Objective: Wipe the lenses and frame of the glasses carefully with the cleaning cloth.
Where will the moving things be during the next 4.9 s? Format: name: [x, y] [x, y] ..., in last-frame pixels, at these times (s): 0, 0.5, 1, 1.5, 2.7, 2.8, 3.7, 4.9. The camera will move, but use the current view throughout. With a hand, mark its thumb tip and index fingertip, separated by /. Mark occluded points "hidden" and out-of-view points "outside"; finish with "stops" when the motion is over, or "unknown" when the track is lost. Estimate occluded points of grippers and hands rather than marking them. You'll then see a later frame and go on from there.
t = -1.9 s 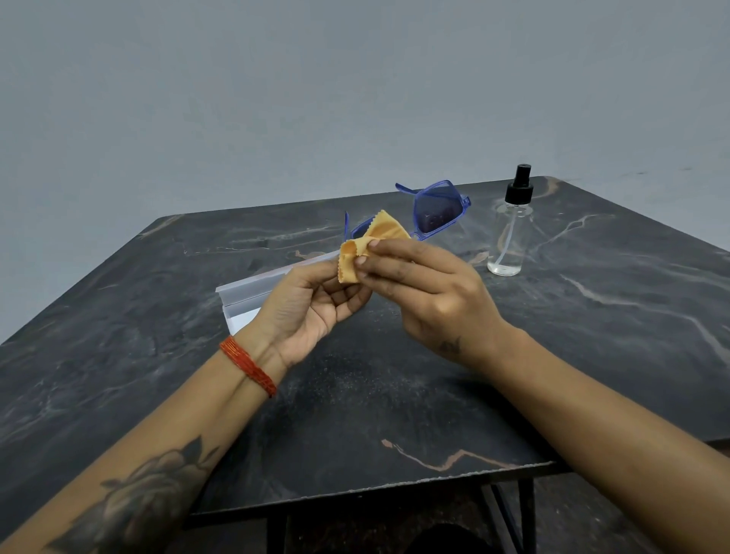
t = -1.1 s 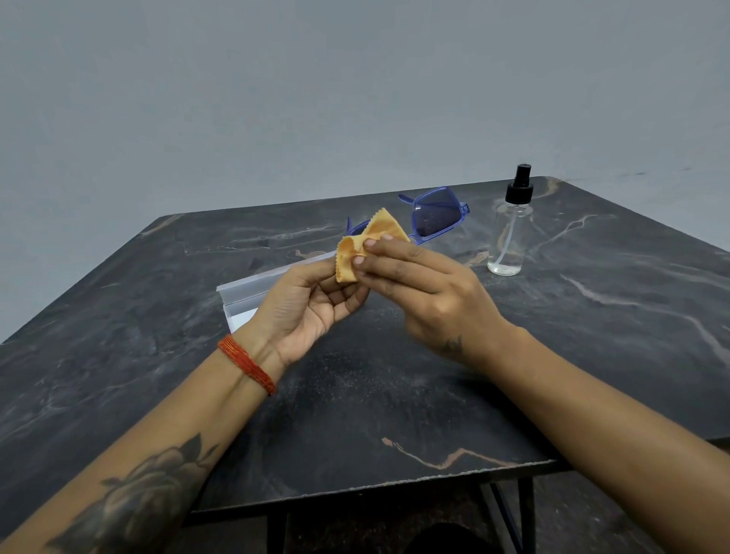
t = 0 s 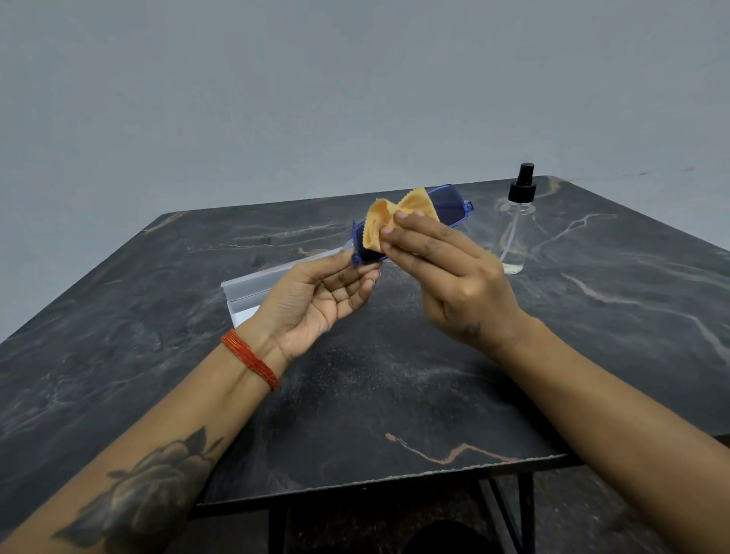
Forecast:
blue sunglasses: [438, 212] [425, 228] [427, 230] [436, 216] [389, 233] [384, 235] [356, 242] [347, 254]
yellow cleaning cloth: [395, 214] [371, 240] [375, 219] [387, 226] [408, 206] [406, 209] [388, 225] [375, 232]
left hand: [354, 253]/[372, 253] [355, 267]/[372, 259] [358, 263]/[373, 262] [352, 258]/[371, 262] [347, 243]/[336, 230] [341, 242]/[331, 230] [367, 261]/[366, 235] [365, 259]/[364, 238]
right hand: [423, 243]/[390, 234] [399, 262]/[370, 260] [397, 257]/[369, 239] [408, 249]/[383, 246] [445, 224]/[413, 210] [435, 239]/[406, 219] [407, 244]/[391, 230] [391, 262]/[378, 238]

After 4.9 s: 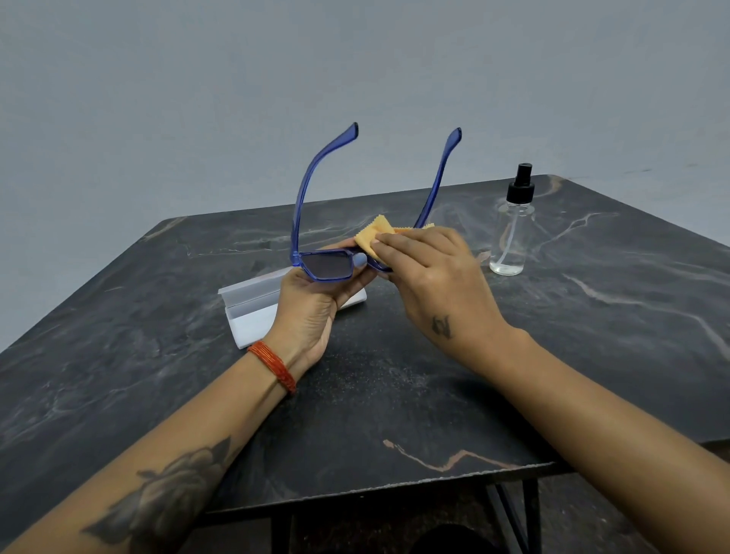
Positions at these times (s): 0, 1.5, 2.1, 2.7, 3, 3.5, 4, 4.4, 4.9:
yellow cleaning cloth: [376, 234] [366, 242] [372, 243] [382, 256] [375, 251] [372, 253] [385, 250] [380, 261] [381, 260]
right hand: [393, 264]/[379, 241] [379, 272]/[368, 249] [378, 272]/[373, 249] [376, 273]/[377, 258] [377, 271]/[367, 250] [379, 274]/[365, 250] [379, 265]/[397, 257] [382, 264]/[379, 251] [376, 273]/[376, 250]

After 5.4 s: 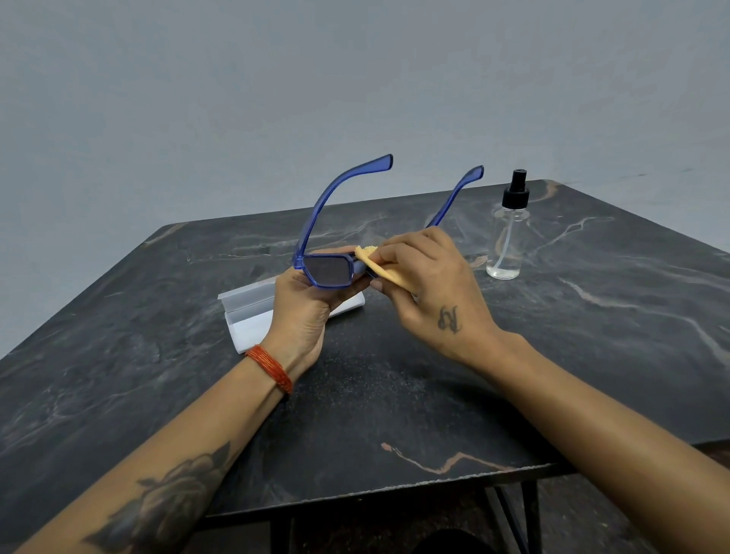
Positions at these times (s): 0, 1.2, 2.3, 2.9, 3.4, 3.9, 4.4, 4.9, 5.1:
blue sunglasses: [349, 263] [345, 260] [347, 257] [342, 257] [343, 255] [342, 252] [342, 246] [353, 226] [367, 220]
yellow cleaning cloth: [383, 268] [387, 258] [387, 275] [385, 255] [386, 253] [387, 279] [414, 300] [427, 264] [439, 251]
left hand: [364, 272]/[364, 254] [357, 268]/[357, 252] [360, 269]/[357, 254] [357, 267]/[350, 249] [353, 265]/[350, 250] [352, 263]/[347, 246] [355, 261]/[350, 251] [357, 239]/[352, 233] [368, 235]/[365, 239]
right hand: [373, 276]/[374, 255] [376, 275]/[402, 260] [375, 271]/[389, 264] [386, 280]/[386, 247] [405, 280]/[390, 249] [383, 270]/[386, 266] [395, 243]/[401, 240] [423, 211]/[431, 203] [447, 212]/[447, 198]

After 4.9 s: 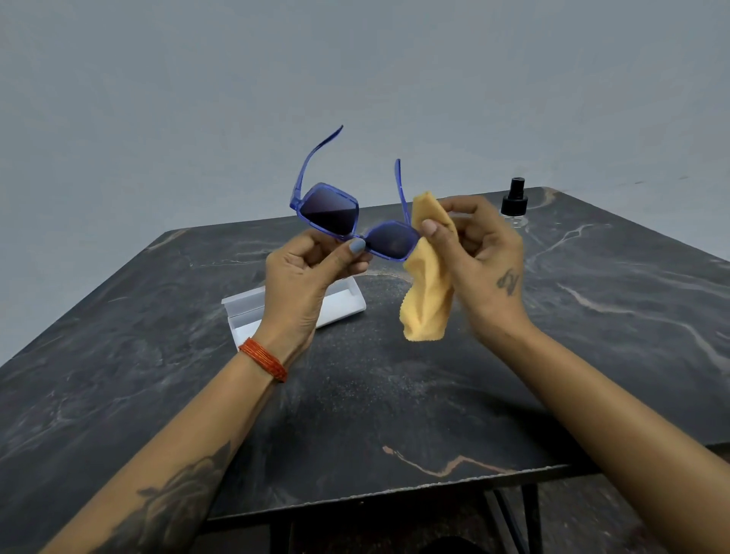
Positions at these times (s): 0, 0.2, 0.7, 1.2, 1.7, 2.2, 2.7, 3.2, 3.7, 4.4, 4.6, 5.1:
blue sunglasses: [357, 232] [371, 226] [382, 222] [374, 225] [373, 224] [368, 228] stops
yellow cleaning cloth: [429, 270] [440, 257] [410, 248] [411, 223] [408, 238] [395, 236] [404, 224] [419, 235] [404, 239] [409, 233] [407, 236] [451, 199]
left hand: [361, 245]/[357, 239] [372, 241]/[368, 244] [392, 238]/[388, 239] [383, 237]/[380, 237] [379, 237]/[375, 244] [375, 239]/[370, 247] stops
right hand: [425, 218]/[433, 210] [448, 219]/[449, 205] [419, 234]/[407, 212] [415, 222]/[410, 214] [424, 246]/[412, 240] [415, 247]/[398, 238] [417, 243]/[401, 222] [436, 241]/[417, 237] [425, 244]/[390, 232] [432, 241]/[399, 224] [427, 236]/[398, 233] [452, 217]/[474, 186]

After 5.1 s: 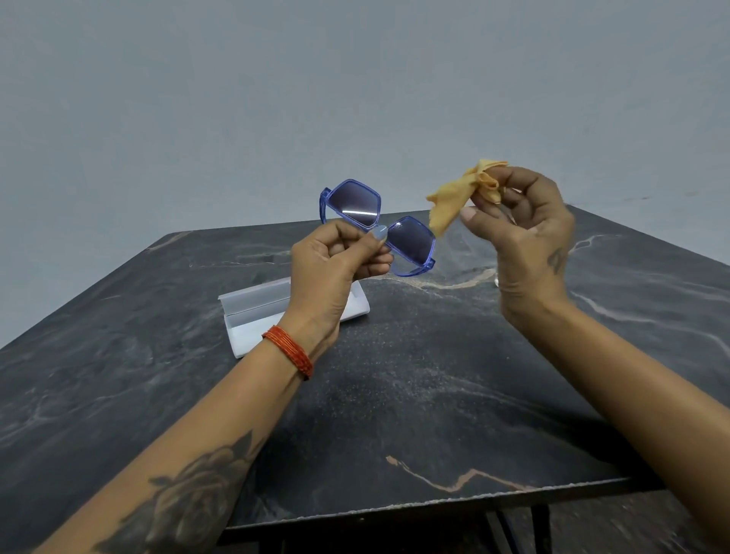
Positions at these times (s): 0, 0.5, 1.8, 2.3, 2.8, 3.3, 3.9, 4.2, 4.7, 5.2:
yellow cleaning cloth: [462, 192] [421, 227] [430, 219] [421, 215] [403, 239] [416, 230] [415, 231] [415, 236] [422, 232] [421, 230]
right hand: [462, 211]/[486, 177] [431, 225]/[418, 212] [451, 219]/[433, 206] [430, 225]/[429, 207] [413, 247]/[400, 239] [430, 233]/[417, 220] [432, 233]/[423, 227] [421, 240]/[414, 234] [433, 235]/[426, 229] [435, 236]/[425, 226]

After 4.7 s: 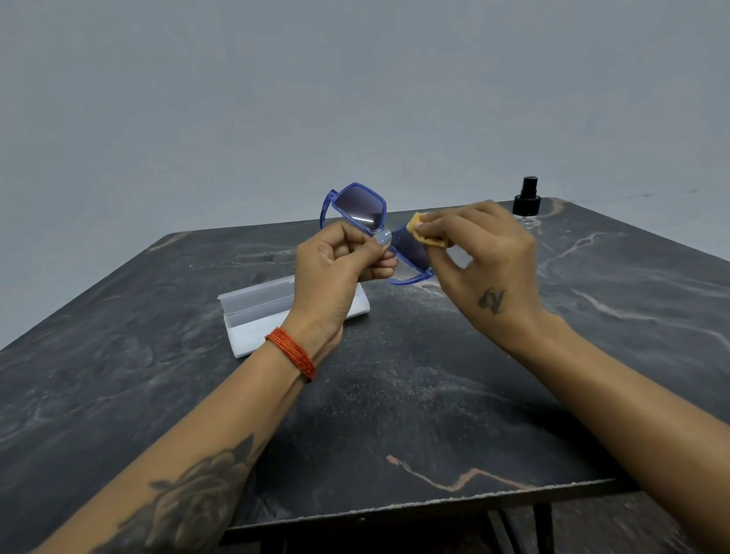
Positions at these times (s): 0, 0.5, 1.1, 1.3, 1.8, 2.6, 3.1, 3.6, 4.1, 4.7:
yellow cleaning cloth: [421, 230] [421, 227] [404, 238] [405, 244] [421, 247] [434, 218] [443, 218] [412, 237] [405, 234] [400, 230]
left hand: [384, 242]/[379, 249] [384, 242]/[379, 249] [381, 241]/[378, 251] [379, 242]/[378, 250] [373, 233]/[371, 243] [376, 232]/[371, 242] [377, 236]/[373, 243] [376, 231]/[372, 242] [375, 229]/[372, 239] [374, 238]/[373, 244]
right hand: [432, 232]/[425, 226] [434, 233]/[425, 224] [411, 247]/[400, 246] [415, 255]/[405, 256] [450, 256]/[436, 260] [450, 204]/[446, 188] [450, 200]/[477, 208] [403, 244]/[398, 215] [402, 248]/[395, 223] [417, 243]/[394, 222]

